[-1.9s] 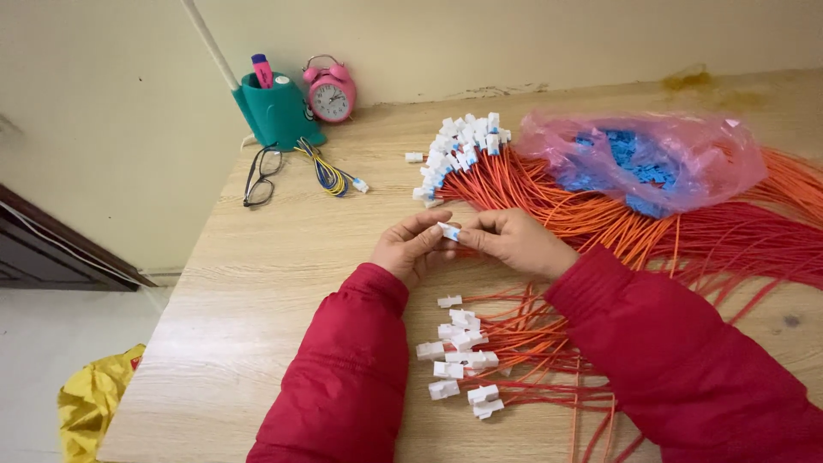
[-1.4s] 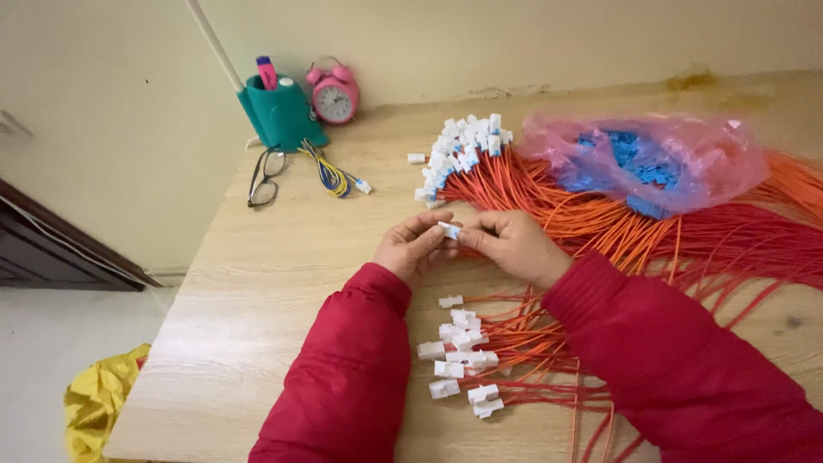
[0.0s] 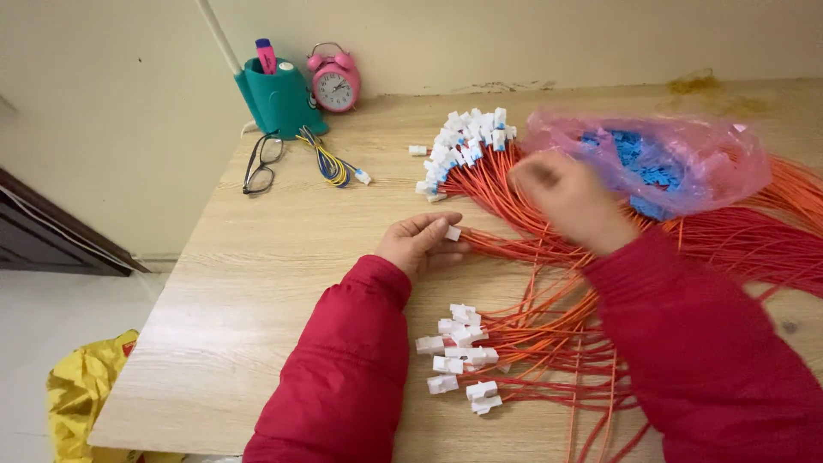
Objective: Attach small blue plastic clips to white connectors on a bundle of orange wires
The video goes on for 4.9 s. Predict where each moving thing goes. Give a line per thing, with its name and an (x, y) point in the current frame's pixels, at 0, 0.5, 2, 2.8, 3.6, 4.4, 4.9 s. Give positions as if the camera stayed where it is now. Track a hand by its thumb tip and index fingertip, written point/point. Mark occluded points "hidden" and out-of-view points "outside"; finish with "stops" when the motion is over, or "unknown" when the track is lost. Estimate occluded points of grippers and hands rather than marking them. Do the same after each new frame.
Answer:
right hand: (524, 181)/(518, 176) (642, 183)/(640, 179) (472, 234)/(464, 220) (466, 243)/(466, 228) (462, 248)/(456, 229) (463, 243)/(460, 227) (466, 247)/(462, 232)

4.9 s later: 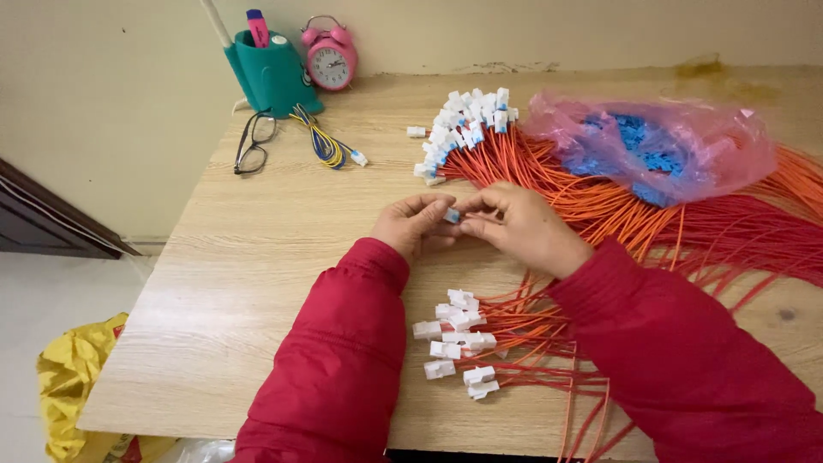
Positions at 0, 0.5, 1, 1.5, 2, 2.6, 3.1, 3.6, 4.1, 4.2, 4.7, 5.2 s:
orange wire with white connector: hidden hidden hidden hidden (499, 283) (496, 286) (477, 254) (458, 224) (433, 226) (430, 228) (433, 230) (434, 197)
small bunch of orange wires with clipped connectors: hidden (478, 228) (479, 228) (474, 225) (476, 217) (469, 221) (474, 219) (477, 216) (468, 214) (463, 212) (466, 199) (470, 173)
left hand: (445, 204)/(451, 199) (444, 200)/(449, 184) (492, 261)/(496, 242) (498, 324)/(471, 298) (491, 297)/(478, 296) (487, 293)/(488, 287) (482, 284)/(478, 278) (472, 242)/(457, 222) (445, 229)/(447, 220) (444, 234)/(447, 225) (443, 236)/(450, 223) (443, 202)/(443, 182)
right hand: (463, 231)/(460, 215) (501, 302)/(504, 294) (534, 271)/(530, 257) (514, 259)/(527, 245) (518, 219)/(535, 218) (509, 234)/(499, 227) (501, 241)/(502, 238) (505, 223)/(501, 224) (490, 237)/(489, 204) (483, 233)/(482, 204) (481, 217)/(493, 201) (492, 171)/(508, 160)

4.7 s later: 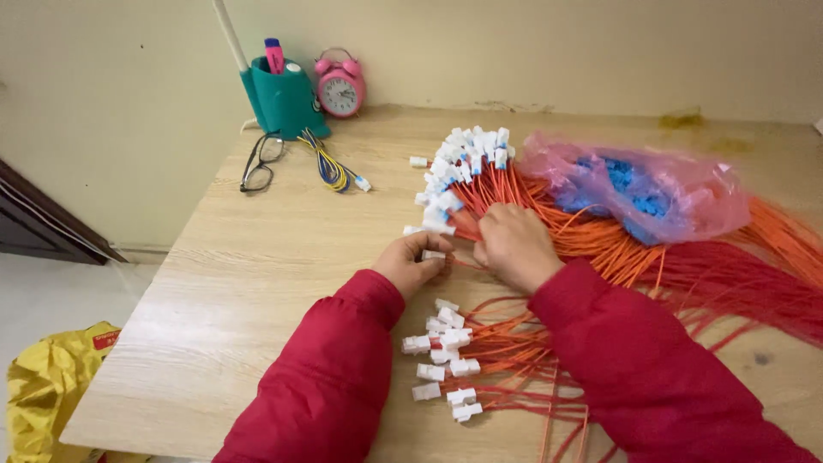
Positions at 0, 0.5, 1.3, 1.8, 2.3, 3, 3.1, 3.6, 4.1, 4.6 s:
orange wire with white connector: (432, 255) (435, 223) (444, 223) (446, 221) (444, 225) (444, 226) (444, 226) (446, 225) (446, 227) (462, 230)
small bunch of orange wires with clipped connectors: (465, 226) (470, 201) hidden hidden hidden hidden hidden hidden hidden hidden
left hand: (442, 261)/(449, 249) (443, 228)/(444, 209) (443, 229)/(446, 208) (439, 222)/(443, 207) (438, 222)/(444, 209) (437, 227)/(442, 212) (437, 227)/(442, 212) (438, 227)/(443, 213) (438, 228)/(443, 213) (456, 223)/(458, 212)
right hand: (479, 245)/(492, 231) (491, 201)/(507, 191) (624, 195)/(625, 192) (638, 183)/(638, 177) (651, 171)/(645, 175) (653, 173)/(652, 166) (649, 176)/(650, 165) (646, 179)/(647, 161) (641, 175)/(643, 156) (478, 217)/(471, 196)

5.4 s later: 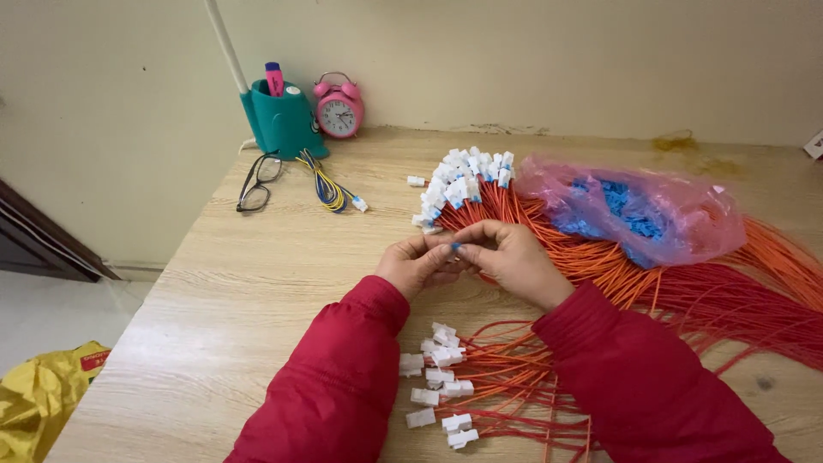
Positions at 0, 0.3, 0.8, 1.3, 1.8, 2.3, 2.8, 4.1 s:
small blue plastic clip: (455, 247) (455, 246) (440, 238) stops
small blue plastic clip: hidden hidden (466, 235) (459, 250) stops
left hand: (453, 248)/(454, 243) (450, 249)/(452, 243) (435, 238)/(439, 235) stops
right hand: (460, 252)/(455, 237) (460, 251)/(456, 239) (467, 236)/(466, 228) (455, 263)/(454, 230) (455, 258)/(451, 234) (453, 258)/(448, 237) (451, 258)/(449, 232) (456, 251)/(456, 249)

